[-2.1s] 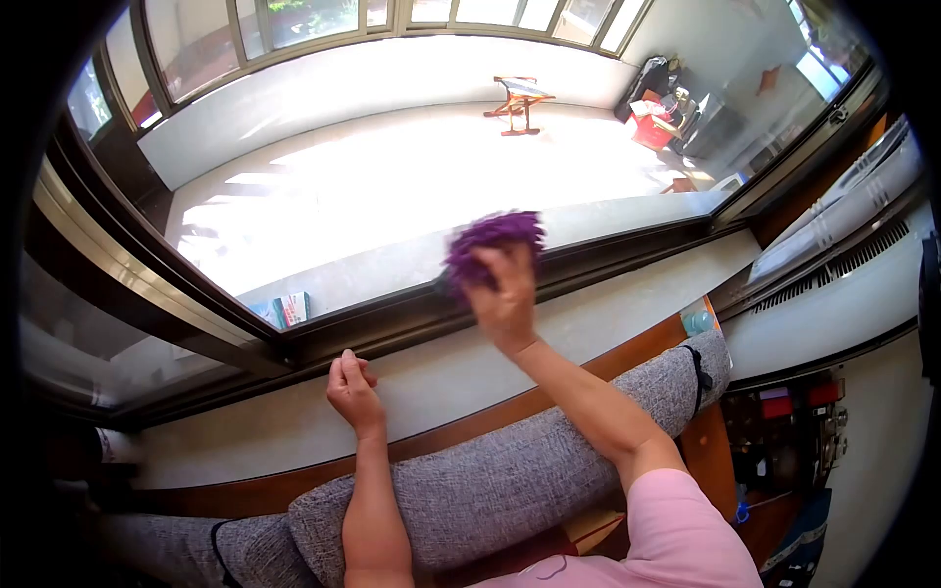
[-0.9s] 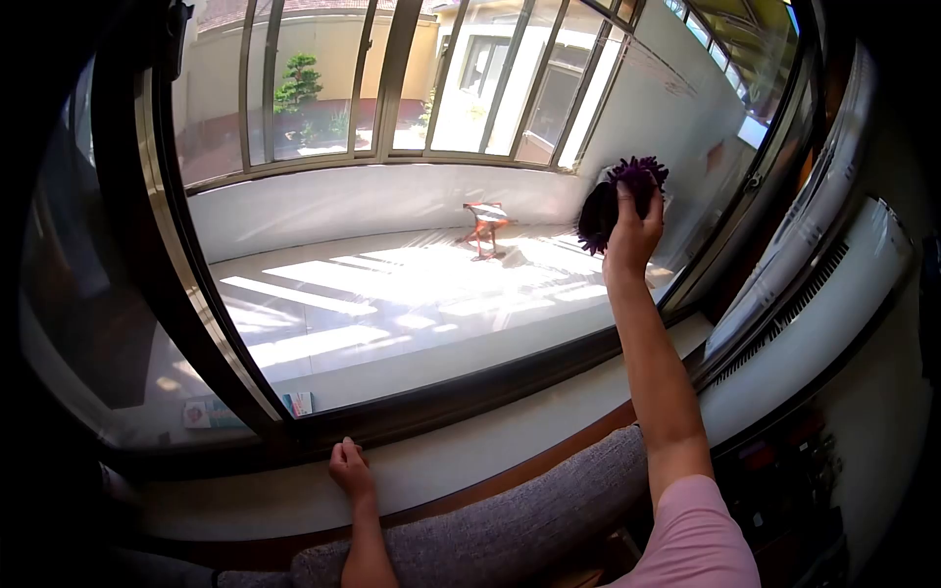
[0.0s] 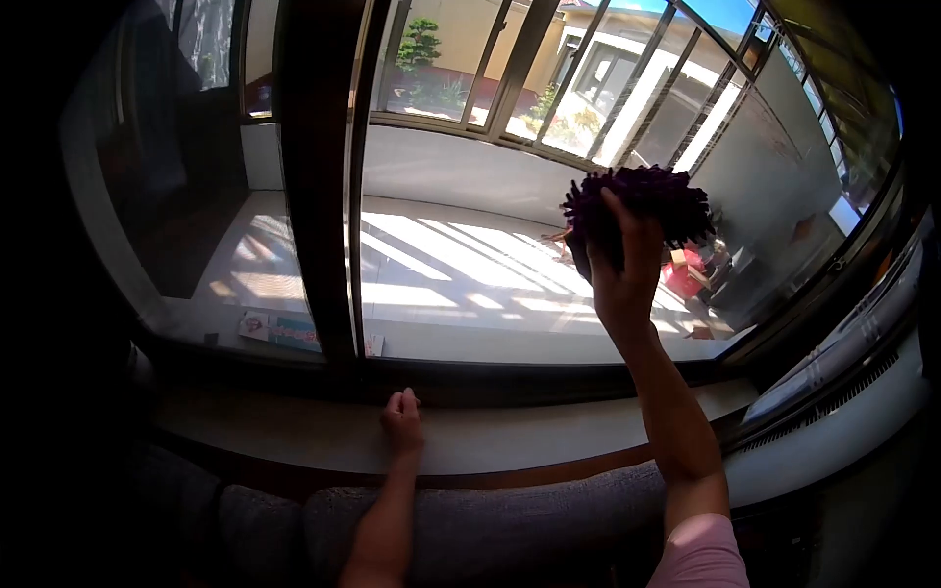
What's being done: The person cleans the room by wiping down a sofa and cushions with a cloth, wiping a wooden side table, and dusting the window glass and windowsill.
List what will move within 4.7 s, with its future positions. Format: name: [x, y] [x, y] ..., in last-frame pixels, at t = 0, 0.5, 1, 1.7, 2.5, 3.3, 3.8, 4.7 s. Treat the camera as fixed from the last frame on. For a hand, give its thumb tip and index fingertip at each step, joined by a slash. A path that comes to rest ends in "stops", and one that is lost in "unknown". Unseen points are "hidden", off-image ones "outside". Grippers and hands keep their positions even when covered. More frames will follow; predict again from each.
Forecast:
purple chenille duster cloth: [635, 218] [639, 201] [579, 322] [635, 351] [632, 380] [560, 396] [637, 425] [493, 452]
right hand: [594, 241]/[600, 208] [608, 195]/[627, 164] [568, 339]/[573, 320] [617, 357]/[623, 348] [616, 380]/[620, 373] [548, 410]/[544, 406] [621, 422]/[617, 421] [518, 474]/[505, 477]

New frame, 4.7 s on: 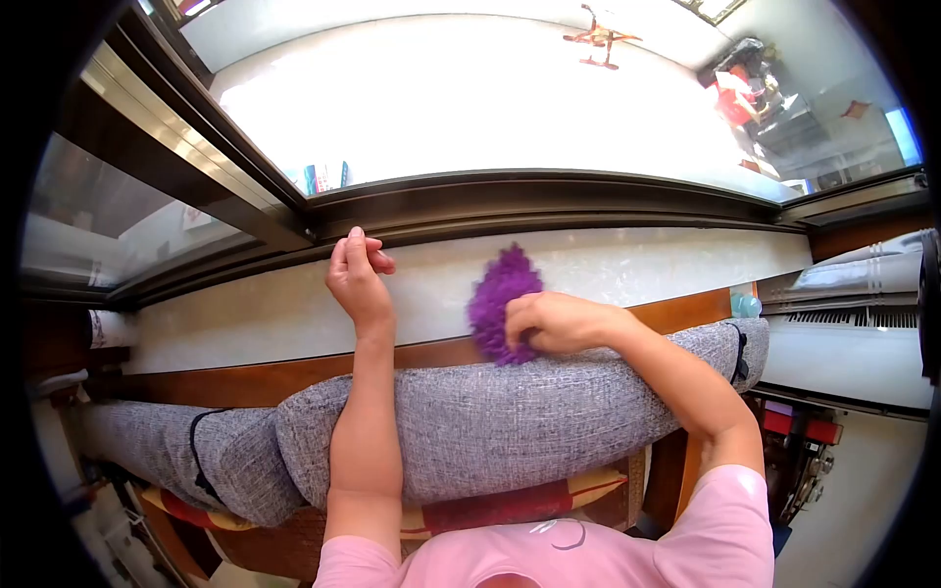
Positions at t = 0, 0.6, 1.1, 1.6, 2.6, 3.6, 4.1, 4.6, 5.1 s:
purple chenille duster cloth: [506, 306] [580, 292] [525, 288] [421, 322] [246, 322] [220, 353] [259, 331] [245, 318] [293, 325]
left hand: [353, 230]/[375, 246] [356, 229]/[378, 245] [416, 281]/[410, 309] [175, 404]/[181, 410] [167, 404]/[177, 416] [167, 401]/[177, 417] [177, 392]/[182, 406] [184, 385]/[188, 402] [177, 392]/[183, 405]
right hand: [541, 339]/[523, 344] [594, 318]/[576, 313] [536, 321]/[530, 306] [437, 355]/[422, 342] [254, 335]/[242, 321] [246, 383]/[238, 380] [280, 364]/[275, 356] [264, 344]/[241, 322] [310, 337]/[298, 323]

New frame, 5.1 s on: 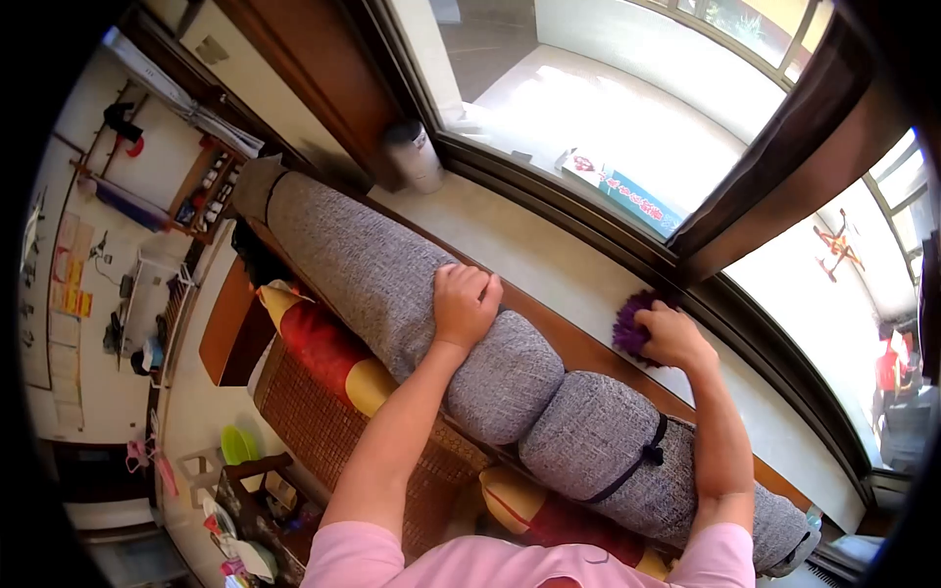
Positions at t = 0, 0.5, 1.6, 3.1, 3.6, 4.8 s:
purple chenille duster cloth: [640, 326] [563, 258] [627, 329] [553, 235] [412, 133] [499, 219]
white patterned tumbler with dark lid: [415, 156] [415, 156] [415, 156] [439, 159] [442, 184] [401, 163]
left hand: [494, 278]/[485, 291] [499, 273]/[489, 287] [499, 272]/[492, 284] [445, 169]/[417, 155] [461, 180]/[439, 151] [420, 162]/[390, 155]
right hand: [648, 345]/[642, 328] [548, 277]/[540, 265] [626, 342]/[616, 327] [548, 253]/[547, 237] [424, 141]/[419, 128] [493, 231]/[496, 210]

